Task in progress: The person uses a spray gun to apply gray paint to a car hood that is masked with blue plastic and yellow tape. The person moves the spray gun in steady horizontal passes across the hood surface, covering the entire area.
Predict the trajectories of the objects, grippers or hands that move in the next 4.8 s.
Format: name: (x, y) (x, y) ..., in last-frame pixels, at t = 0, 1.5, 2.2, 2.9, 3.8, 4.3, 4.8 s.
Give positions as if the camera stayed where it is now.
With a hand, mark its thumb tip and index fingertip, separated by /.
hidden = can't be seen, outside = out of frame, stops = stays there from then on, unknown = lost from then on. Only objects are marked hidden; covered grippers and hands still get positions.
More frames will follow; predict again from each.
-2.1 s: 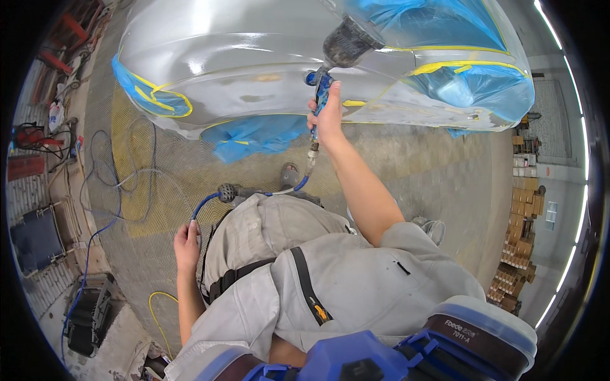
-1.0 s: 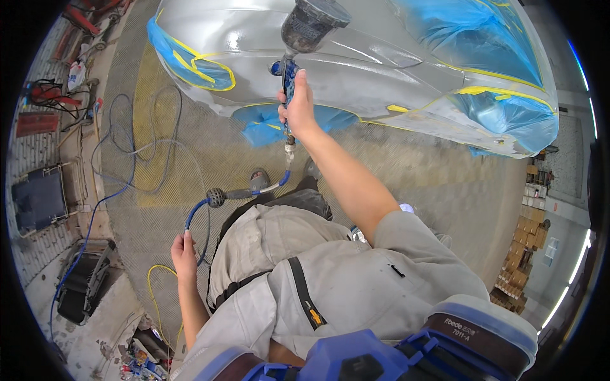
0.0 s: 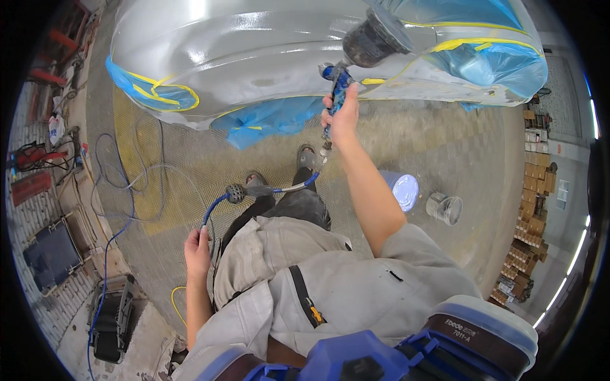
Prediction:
blue spray gun with gray paint cup: (347, 69) (386, 77) (431, 81) (409, 80) (394, 57) (433, 77) (404, 91)
blue air hose with inline regulator: (219, 199) (256, 179) (307, 170) (284, 177) (271, 170) (302, 164) (301, 189)
left hand: (204, 228)/(207, 242) (237, 206)/(238, 219) (291, 197)/(288, 210) (268, 205)/(267, 218) (251, 199)/(252, 213) (288, 195)/(286, 207) (291, 219)/(290, 230)
right hand: (358, 84)/(331, 96) (396, 93)/(369, 103) (437, 94)/(417, 97) (418, 95)/(393, 103) (405, 69)/(380, 79) (439, 93)/(416, 94) (415, 105)/(389, 112)

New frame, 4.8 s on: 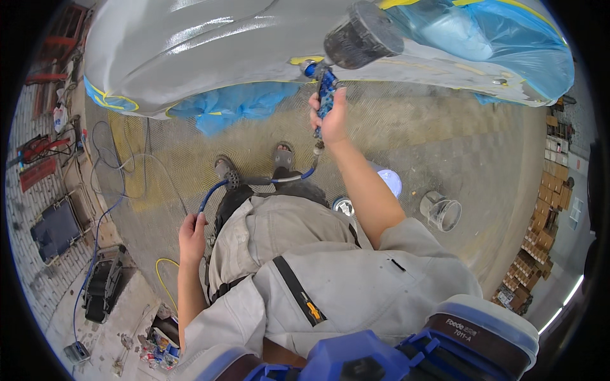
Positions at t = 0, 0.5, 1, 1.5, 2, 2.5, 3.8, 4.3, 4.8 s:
blue spray gun with gray paint cup: (332, 69) (354, 69) (286, 73) (211, 83) (171, 105) (218, 94) (229, 100) (284, 99) (261, 108)
blue air hose with inline regulator: (217, 186) (209, 181) (186, 198) (165, 204) (164, 212) (172, 206) (180, 203) (200, 200) (179, 205)
left hand: (201, 215)/(203, 225) (197, 218)/(201, 228) (176, 230)/(181, 239) (157, 230)/(163, 238) (157, 238)/(162, 245) (165, 230)/(168, 238) (173, 227)/(176, 235) (192, 225)/(195, 234) (177, 229)/(182, 236)
right hand: (345, 87)/(314, 98) (365, 87)/(333, 91) (296, 86)/(272, 99) (219, 96)/(211, 110) (177, 110)/(176, 126) (226, 110)/(216, 121) (231, 117)/(227, 109) (292, 118)/(271, 122) (264, 126)/(247, 124)

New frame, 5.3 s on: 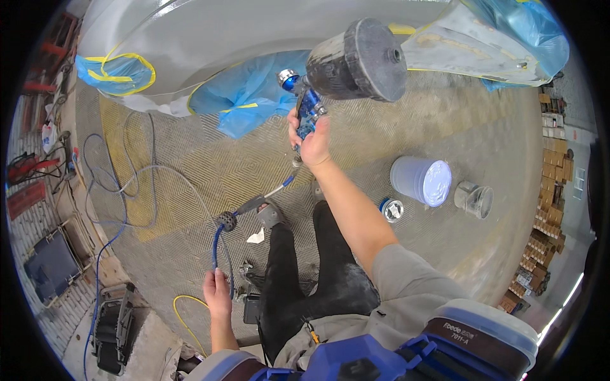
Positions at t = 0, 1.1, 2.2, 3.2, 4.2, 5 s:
blue spray gun with gray paint cup: (316, 91) (373, 85) (396, 71) (420, 51) (435, 41) outside
blue air hose with inline regulator: (216, 237) (232, 207) (253, 214) (273, 220) (265, 267) (194, 302)
left hand: (217, 269)/(223, 280) (231, 243)/(235, 255) (245, 251)/(251, 263) (264, 260)/(270, 273) (266, 303)/(268, 311) (185, 329)/(183, 333)
right hand: (329, 114)/(292, 118) (385, 102)/(349, 100) (412, 92)/(370, 95) (444, 73)/(399, 83) (470, 68)/(404, 71) outside/(246, 53)

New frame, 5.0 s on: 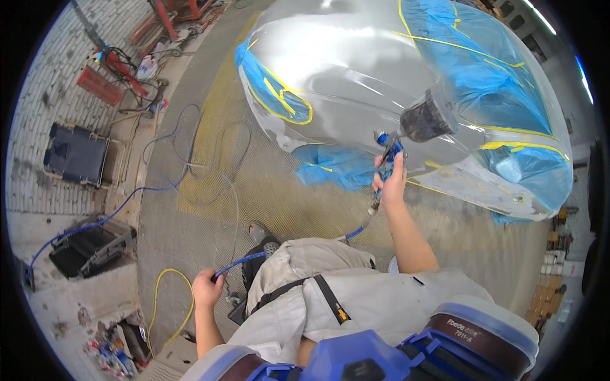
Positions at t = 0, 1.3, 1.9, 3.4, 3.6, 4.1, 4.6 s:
blue spray gun with gray paint cup: (397, 141) (248, 41) (208, 96) (228, 107) (230, 105) (237, 93) (245, 113)
blue air hose with inline regulator: (244, 259) (146, 78) (171, 83) (186, 105) (187, 106) (206, 131) (201, 133)
left hand: (220, 275)/(214, 278) (116, 72)/(112, 71) (188, 85)/(192, 79) (256, 62)/(257, 58) (245, 65)/(246, 62) (202, 134)/(213, 132) (193, 135)/(195, 134)
right hand: (402, 152)/(382, 159) (241, 49)/(234, 55) (197, 96)/(206, 99) (222, 116)/(220, 110) (224, 113)/(225, 107) (234, 100)/(232, 98) (242, 118)/(244, 114)

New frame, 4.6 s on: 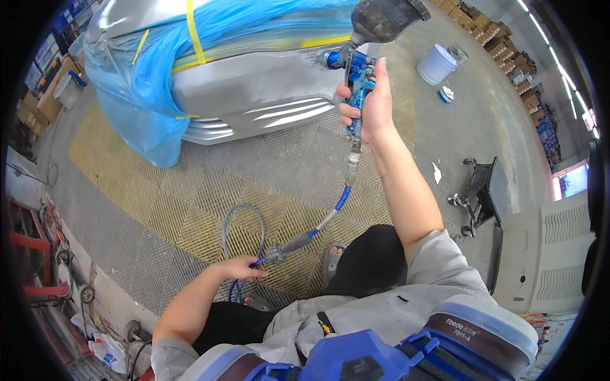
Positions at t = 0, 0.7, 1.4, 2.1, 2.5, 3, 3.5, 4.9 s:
blue spray gun with gray paint cup: (360, 59) (347, 51) (406, 61) (345, 92) (373, 90) (371, 95) (360, 105) (388, 92)
blue air hose with inline regulator: (260, 262) (259, 252) (262, 235) (247, 243) (248, 239) (244, 237) (243, 240) (254, 240)
left hand: (267, 278)/(258, 276) (261, 258)/(251, 268) (260, 242)/(253, 253) (246, 248)/(235, 255) (247, 245)/(238, 254) (244, 242)/(236, 253) (241, 245)/(233, 255) (254, 245)/(247, 255)
right hand: (383, 60)/(347, 73) (372, 51)/(336, 70) (422, 67)/(391, 73) (372, 102)/(333, 119) (393, 101)/(357, 114) (385, 110)/(354, 117) (374, 117)/(344, 128) (404, 103)/(373, 110)

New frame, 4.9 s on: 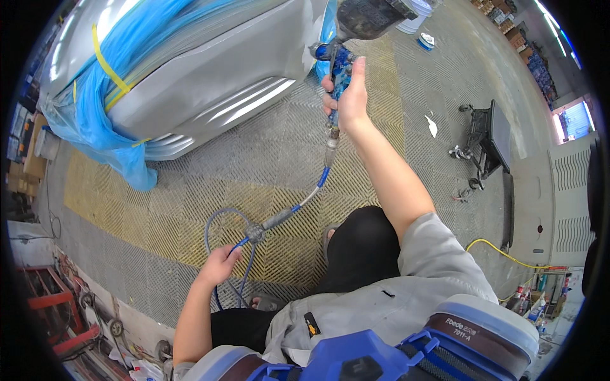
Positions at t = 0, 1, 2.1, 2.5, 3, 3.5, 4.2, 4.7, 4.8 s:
blue spray gun with gray paint cup: (341, 50) (344, 26) (419, 39) (375, 62) (350, 89) (339, 104) (332, 113) (333, 129) (335, 128)
blue air hose with inline regulator: (240, 244) (245, 238) (368, 204) (344, 179) (327, 191) (321, 254) (348, 254) stops
left hand: (240, 250)/(238, 260) (243, 244)/(241, 252) (374, 205)/(363, 213) (348, 180)/(340, 187) (331, 191)/(325, 199) (321, 292)/(305, 286) (367, 291)/(352, 304) stops
right hand: (364, 58)/(329, 75) (377, 37)/(327, 51) (439, 40)/(411, 57) (390, 65)/(367, 78) (364, 88)/(342, 103) (340, 113)/(326, 119) (335, 117)/(321, 126) (337, 136)/(327, 134) (339, 135)/(328, 134)

